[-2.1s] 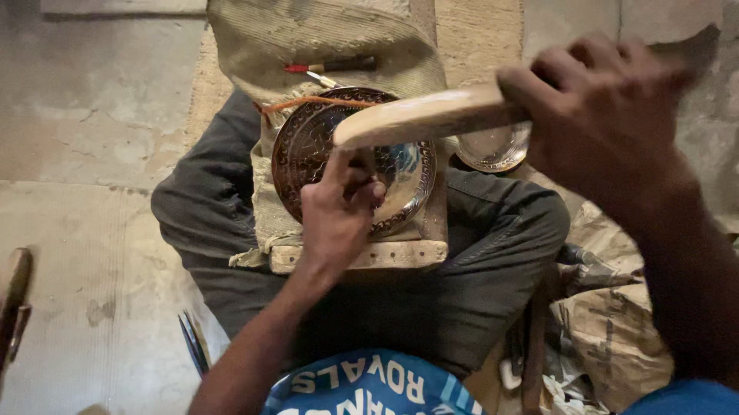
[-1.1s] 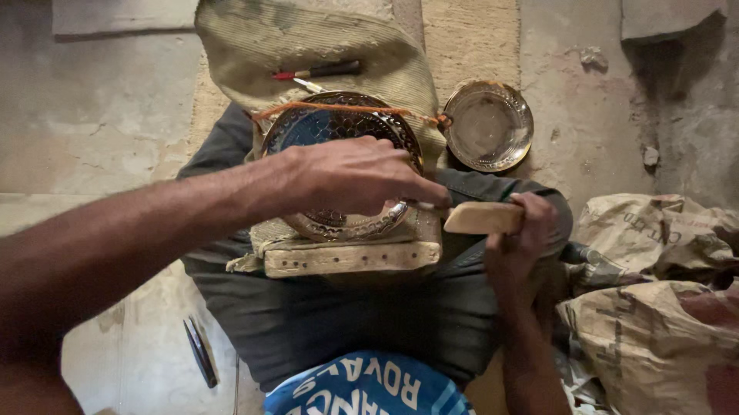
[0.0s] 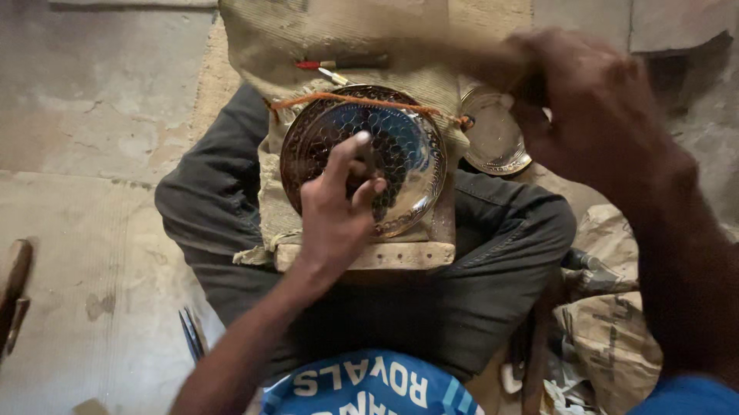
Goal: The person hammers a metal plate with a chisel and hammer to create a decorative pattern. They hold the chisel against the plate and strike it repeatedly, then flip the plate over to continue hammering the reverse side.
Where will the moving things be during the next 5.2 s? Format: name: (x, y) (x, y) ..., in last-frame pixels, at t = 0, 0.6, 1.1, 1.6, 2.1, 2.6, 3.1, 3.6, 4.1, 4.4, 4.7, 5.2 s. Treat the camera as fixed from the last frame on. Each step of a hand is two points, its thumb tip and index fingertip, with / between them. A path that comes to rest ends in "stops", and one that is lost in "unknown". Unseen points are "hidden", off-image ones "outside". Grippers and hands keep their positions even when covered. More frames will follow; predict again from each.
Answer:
wooden mallet stick: (473, 60) (458, 98) (508, 162) (503, 197) (526, 262) (509, 222) (549, 220) (479, 119) (440, 103) (412, 71) (445, 108) (516, 195)
metal chisel: (367, 156) (358, 169) (428, 167) (430, 180) (440, 215) (444, 198) (441, 188) (397, 137) (352, 164) (347, 155) (368, 147) (425, 179)
left hand: (374, 175)/(366, 133) (375, 184)/(347, 145) (393, 181)/(437, 156) (402, 174)/(460, 170) (407, 188)/(458, 206) (401, 184)/(469, 191) (398, 177)/(465, 174) (370, 163)/(402, 127) (367, 178)/(343, 146) (365, 174)/(340, 135) (354, 172)/(365, 122) (398, 175)/(445, 169)
right hand: (522, 100)/(515, 56) (499, 88)/(489, 52) (501, 190)/(524, 180) (503, 221)/(521, 215) (487, 245)/(498, 241) (488, 242)/(513, 232) (499, 226)/(525, 212) (538, 148)/(545, 117) (504, 97)/(489, 74) (491, 107)/(489, 66) (512, 131)/(515, 113) (496, 214)/(515, 200)

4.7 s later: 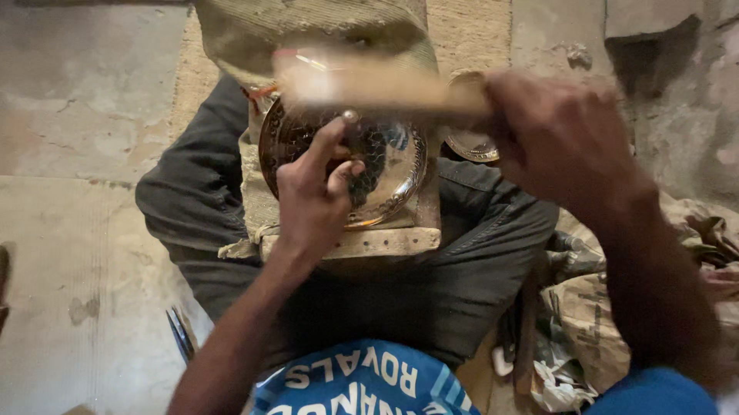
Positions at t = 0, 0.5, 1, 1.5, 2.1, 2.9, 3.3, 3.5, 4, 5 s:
wooden mallet stick: (427, 95) (501, 180) (468, 234) (485, 211) (496, 154) (495, 168) (490, 50) (425, 31) (371, 51) (492, 163)
metal chisel: (352, 136) (410, 166) (408, 209) (408, 191) (397, 128) (404, 150) (360, 108) (324, 109) (304, 133) (412, 152)
left hand: (339, 162)/(348, 111) (383, 163)/(429, 156) (388, 188)/(417, 202) (371, 170)/(437, 187) (367, 140)/(409, 114) (359, 144)/(424, 142) (347, 129)/(363, 89) (341, 137)/(320, 105) (334, 138)/(297, 128) (361, 145)/(422, 142)
right hand: (493, 116)/(496, 98) (482, 200)/(500, 185) (465, 213)/(487, 214) (476, 218)/(490, 211) (472, 199)/(499, 177) (508, 174)/(524, 171) (534, 82)/(538, 52) (525, 62)/(515, 20) (504, 55)/(490, 30) (499, 173)/(518, 152)

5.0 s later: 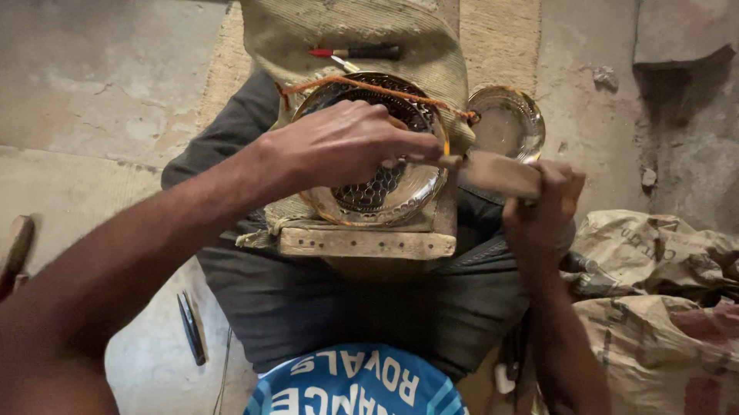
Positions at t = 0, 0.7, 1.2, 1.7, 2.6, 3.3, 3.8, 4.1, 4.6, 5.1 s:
wooden mallet stick: (510, 178) (477, 75) (434, 65) (482, 59) (440, 40) (433, 53) (516, 110) (505, 183) (517, 185) (555, 186)
metal chisel: (432, 160) (365, 112) (369, 113) (372, 122) (362, 98) (359, 101) (424, 122) (450, 152) (446, 149) (441, 153)
left hand: (382, 148)/(442, 150) (359, 140)/(361, 84) (364, 136)/(363, 85) (365, 144)/(370, 98) (366, 118)/(353, 62) (365, 123)/(355, 81) (399, 132)/(448, 106) (416, 154)/(475, 142) (412, 142)/(479, 134) (399, 153)/(462, 138)
right hand: (517, 188)/(537, 169) (507, 112)/(533, 84) (511, 81)/(511, 44) (492, 86)/(510, 51) (514, 70)/(518, 26) (517, 77)/(511, 35) (486, 176)/(522, 167) (480, 220)/(505, 210) (498, 216)/(526, 200) (497, 212)/(520, 210)

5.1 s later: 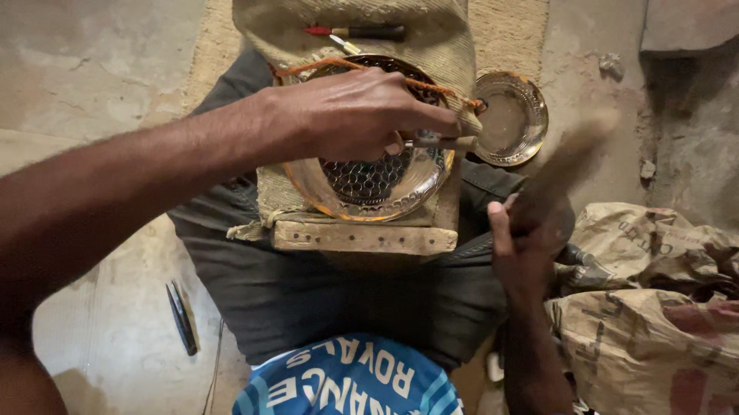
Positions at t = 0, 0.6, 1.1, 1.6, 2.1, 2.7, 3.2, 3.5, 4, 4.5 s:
wooden mallet stick: (557, 179) (552, 174) (578, 160) (485, 145) (454, 53) (538, 43) (478, 27) (448, 76) (462, 47) (470, 18)
metal chisel: (442, 143) (440, 139) (435, 145) (418, 144) (352, 94) (373, 99) (375, 105) (374, 123) (373, 87) (370, 72)
left hand: (398, 141)/(465, 128) (399, 135)/(458, 127) (398, 151)/(458, 130) (379, 135)/(443, 128) (357, 125)/(355, 68) (359, 130)/(368, 71) (365, 131)/(366, 76) (366, 142)/(367, 90) (363, 110)/(364, 67) (368, 108)/(365, 57)
right hand: (496, 204)/(519, 202) (504, 191)/(528, 188) (494, 190)/(518, 185) (481, 185)/(517, 157) (442, 128)/(472, 99) (518, 74)/(543, 51) (532, 81)/(541, 43) (528, 85)/(536, 59) (540, 75)/(547, 44) (562, 44)/(563, 37)

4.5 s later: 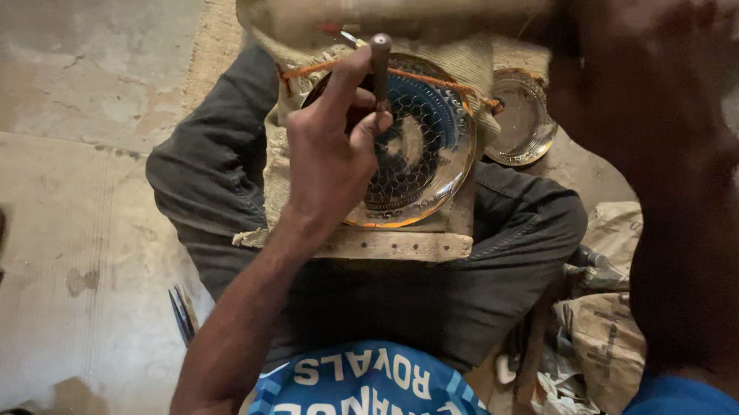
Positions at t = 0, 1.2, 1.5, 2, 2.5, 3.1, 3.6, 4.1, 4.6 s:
wooden mallet stick: (485, 14) (496, 70) (529, 67) (567, 106) (596, 103) (628, 115) (584, 101) (489, 120) (510, 93)
metal chisel: (381, 71) (359, 60) (445, 100) (461, 111) (457, 114) (446, 125) (445, 124) (417, 124) (401, 101)
left hand: (378, 108)/(377, 55) (369, 110)/(367, 43) (410, 121)/(465, 74) (417, 121)/(481, 88) (411, 122)/(475, 95) (402, 139)/(460, 103) (395, 136)/(455, 105) (390, 140)/(439, 92) (388, 134)/(401, 78)
right hand: (582, 41)/(584, 34) (454, 151)/(480, 118) (501, 120)/(532, 93) (524, 149)/(569, 122) (518, 144)/(558, 126) (531, 150)/(573, 135) (513, 144)/(554, 125) (484, 176)/(524, 146) (495, 139)/(526, 114)

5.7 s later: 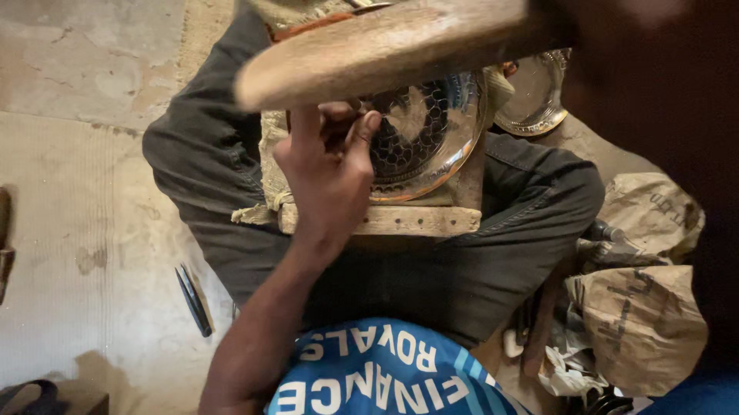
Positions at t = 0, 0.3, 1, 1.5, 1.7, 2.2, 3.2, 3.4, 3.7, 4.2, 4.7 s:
wooden mallet stick: (445, 40) (489, 23) (596, 58) (532, 125) (528, 125) (522, 74) (459, 36) (439, 37) (430, 39) (553, 45) (554, 67)
metal chisel: (358, 106) (350, 84) (414, 76) (451, 114) (448, 118) (341, 42) (379, 81) (361, 86) (365, 88) (399, 72) (420, 85)
left hand: (372, 111)/(339, 76) (375, 114)/(345, 67) (390, 103)/(419, 45) (398, 113)/(467, 94) (407, 118)/(468, 96) (353, 75)/outside (376, 104)/(370, 57) (380, 106)/(352, 64) (382, 108)/(346, 54) (385, 100)/(390, 42) (403, 95)/(449, 61)
right hand: (581, 66)/(595, 30) (560, 60)/(567, 22) (560, 91)/(591, 78) (529, 165)/(552, 165) (532, 162)/(557, 164) (469, 112)/(486, 112) (607, 63)/(616, 54) (607, 55)/(612, 52) (611, 52)/(614, 57) (623, 62)/(624, 65) (617, 120)/(623, 103)

